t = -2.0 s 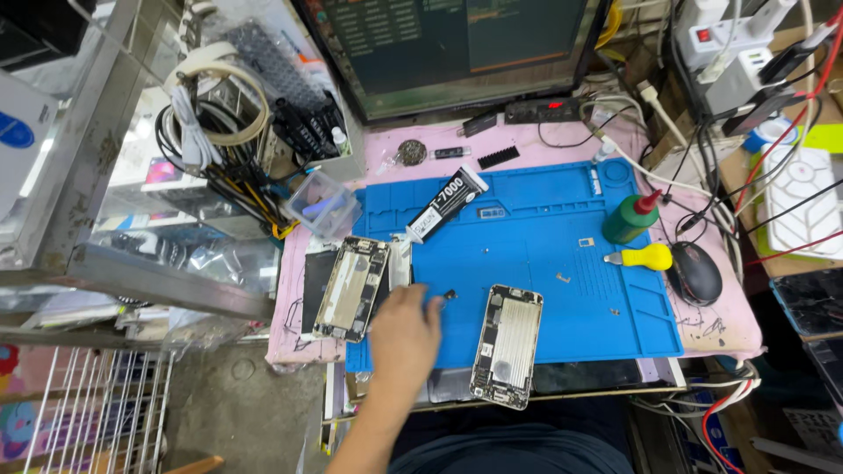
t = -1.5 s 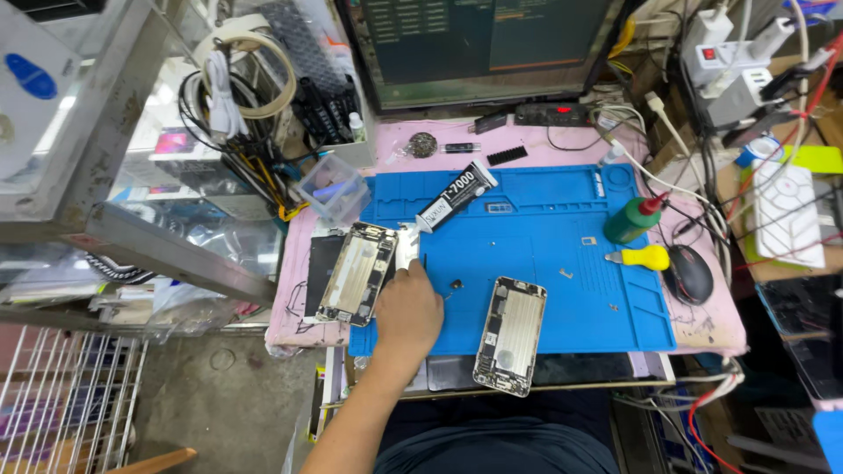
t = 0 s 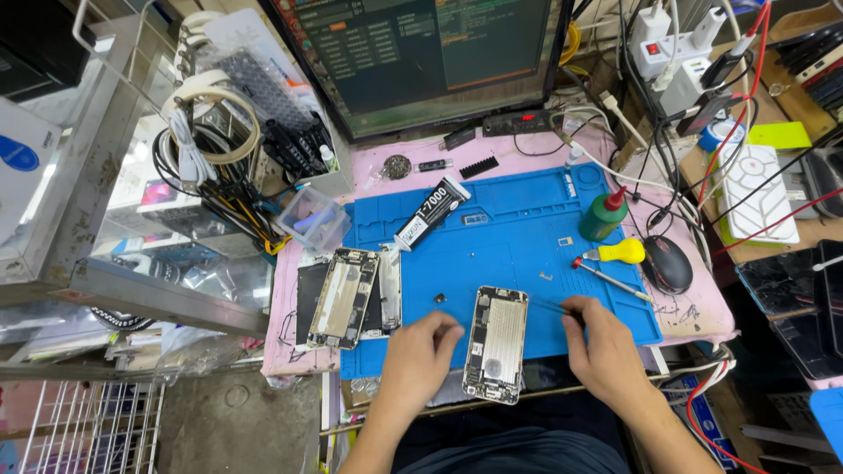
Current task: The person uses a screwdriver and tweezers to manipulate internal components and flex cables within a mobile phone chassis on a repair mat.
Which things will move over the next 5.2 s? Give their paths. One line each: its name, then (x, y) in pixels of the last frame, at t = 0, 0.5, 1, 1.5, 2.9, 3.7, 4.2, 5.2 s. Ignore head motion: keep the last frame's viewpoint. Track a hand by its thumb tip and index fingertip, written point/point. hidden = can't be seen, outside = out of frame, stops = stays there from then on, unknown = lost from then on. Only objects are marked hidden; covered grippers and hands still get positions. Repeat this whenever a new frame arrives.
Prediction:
open phone chassis with ribbed silver interior: (495, 344) (497, 345) (500, 386) (498, 391) (495, 391) (487, 388) (476, 389) (481, 393)
black tweezers: (549, 307) (521, 298) (569, 308) (600, 331) (503, 351) (497, 345) stops
left hand: (467, 334)/(460, 336) (470, 377)/(456, 364) (455, 370)/(457, 329) (479, 344)/(486, 325) (476, 356)/(479, 325) (474, 348)/(474, 323) (466, 352)/(465, 328) (472, 356)/(473, 332)
right hand: (561, 323)/(563, 302) (515, 303)/(520, 287) (530, 309)/(525, 304) (540, 323)/(536, 312) (523, 354)/(529, 343) (514, 347)/(519, 338) (508, 352)/(509, 340) (510, 355)/(517, 343)

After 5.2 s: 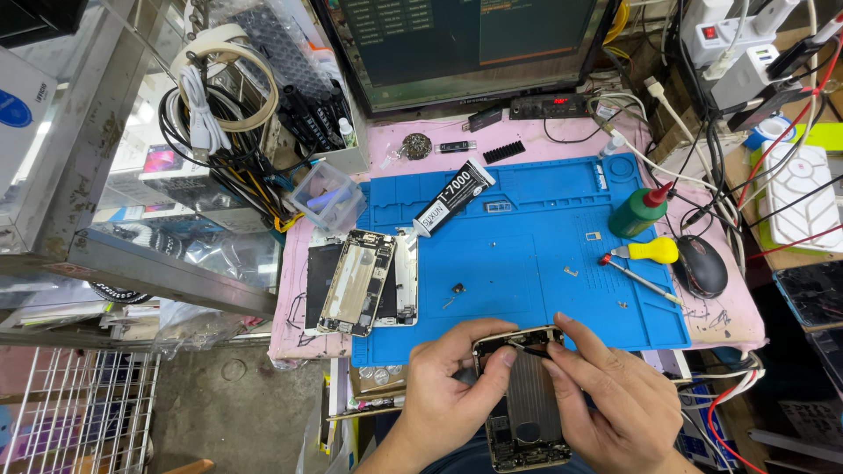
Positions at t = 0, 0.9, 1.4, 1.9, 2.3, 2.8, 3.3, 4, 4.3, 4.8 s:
open phone chassis with ribbed silver interior: (524, 398) (524, 401) (519, 395) (514, 357) (532, 322) (513, 335) (525, 328) (527, 321) stops
black tweezers: (533, 350) (533, 353) (523, 342) (566, 336) (589, 333) (634, 320) (615, 312) (608, 306) (611, 301) (605, 308)
left hand: (508, 354)/(509, 328) (511, 355)/(511, 331) (503, 346)/(503, 321) (507, 300)/(507, 282) (521, 338)/(511, 304) (489, 328)/(494, 303) (511, 372)/(499, 297) (454, 303)/(454, 289) (446, 296)/(442, 288) (434, 305)/(435, 293)
right hand: (551, 356)/(561, 344) (549, 360)/(558, 347) (540, 347)/(546, 331) (552, 350)/(553, 331) (562, 329)/(558, 324) (610, 313)/(614, 302) (598, 308)/(602, 294) (589, 305)/(594, 292) (593, 302)/(597, 288) (587, 306)/(594, 291)

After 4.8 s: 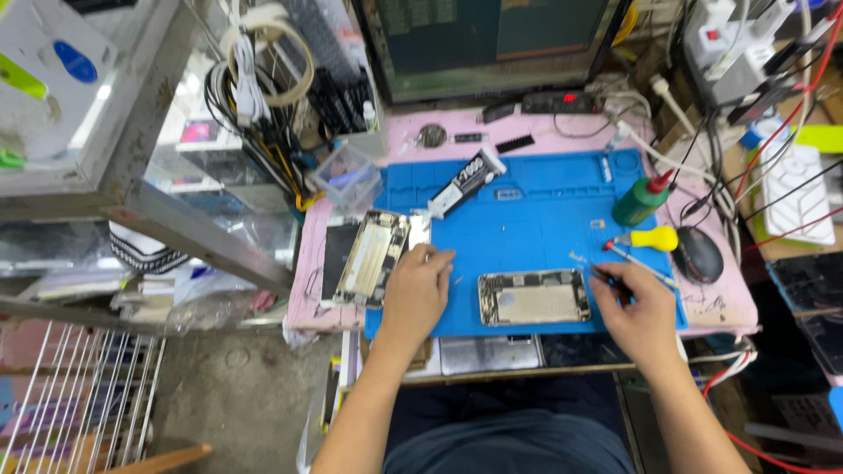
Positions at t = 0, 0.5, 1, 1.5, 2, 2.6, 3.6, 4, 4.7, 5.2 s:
black tweezers: (611, 282) (624, 281) (629, 274) (626, 269) (625, 271) (629, 272) (634, 290) stops
left hand: (450, 272)/(451, 261) (463, 254)/(458, 248) (499, 226)/(500, 221) (502, 222)/(500, 223) (507, 209)/(500, 214) (503, 220)/(506, 217) (488, 239)/(487, 225) (474, 277)/(477, 270) (465, 293)/(471, 287) (469, 297)/(471, 287)
right hand: (594, 279)/(601, 266) (610, 283)/(619, 269) (615, 272)/(623, 260) (617, 275)/(625, 254) (618, 276)/(624, 256) (621, 275)/(629, 260) (634, 295)/(639, 276) (606, 270)/(606, 259) (541, 290)/(543, 286) (526, 304)/(532, 297)

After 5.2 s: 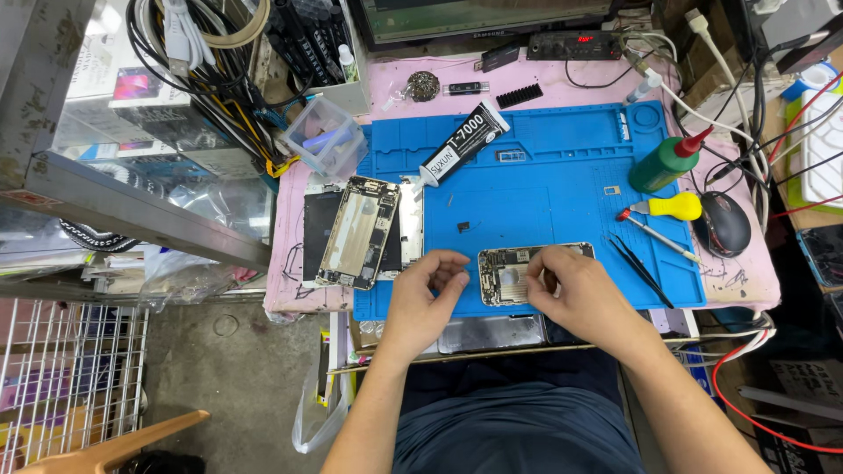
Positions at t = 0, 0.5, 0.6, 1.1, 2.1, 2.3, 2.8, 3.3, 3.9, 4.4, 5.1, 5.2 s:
small phone camera module: hidden hidden hidden hidden (477, 160) (477, 160) (475, 161) (488, 238) (494, 262) (498, 268) stops
left hand: (464, 279)/(466, 267) (466, 276)/(470, 265) (465, 276)/(469, 265) (467, 272)/(468, 260) (455, 168)/(462, 155) (460, 162)/(464, 153) (472, 159)/(465, 161) (481, 246)/(481, 236) (490, 269)/(494, 260) (490, 274)/(498, 266) (490, 268)/(495, 258) (490, 269)/(495, 259)
right hand: (527, 285)/(534, 277) (535, 269)/(528, 253) (543, 267)/(536, 250) (671, 241)/(674, 223) (663, 251)/(661, 234) (661, 251)/(661, 235) (662, 252)/(661, 236) (658, 255)/(652, 239) (650, 247)/(652, 234) (506, 275)/(503, 253) (525, 271)/(522, 258) (522, 274)/(519, 261)

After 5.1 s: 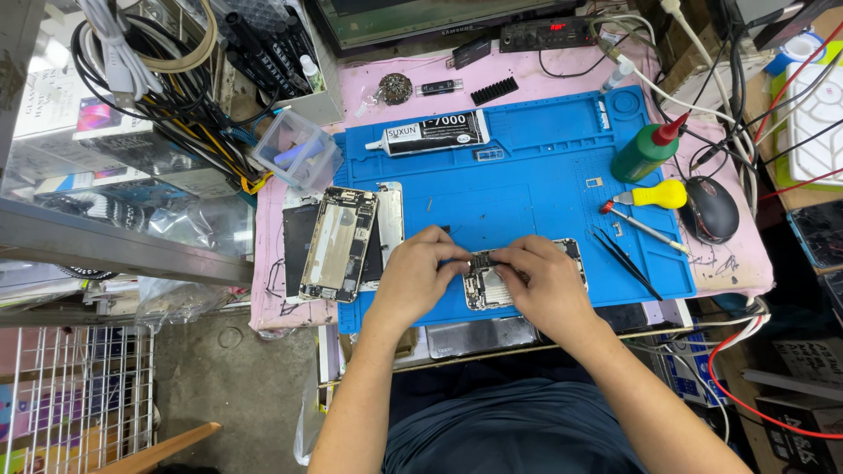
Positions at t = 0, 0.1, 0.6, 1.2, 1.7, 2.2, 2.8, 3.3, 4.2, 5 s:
right hand: (499, 267)/(495, 254) (497, 270)/(492, 257) (498, 277)/(474, 262) (501, 272)/(477, 257) (498, 277)/(472, 262) (500, 272)/(474, 256) (501, 273)/(466, 261) stops

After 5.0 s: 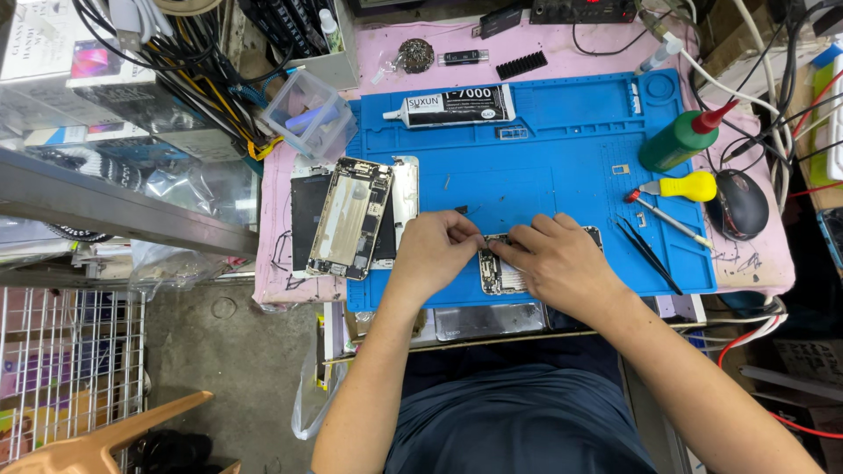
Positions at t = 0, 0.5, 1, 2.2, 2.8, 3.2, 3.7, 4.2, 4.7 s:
left hand: (477, 241)/(475, 236) (480, 243)/(474, 238) (481, 243)/(475, 237) (478, 244)/(478, 237) (488, 276)/(490, 252) (491, 273)/(490, 252) (477, 267)/(480, 244) (480, 270)/(481, 249) (475, 263)/(480, 245)
right hand: (522, 265)/(492, 247) (522, 270)/(491, 244) (526, 266)/(495, 247) (530, 253)/(504, 238) (529, 254)/(510, 238) (523, 261)/(492, 241) (518, 263)/(489, 245) (523, 257)/(497, 239) (534, 212)/(524, 202)

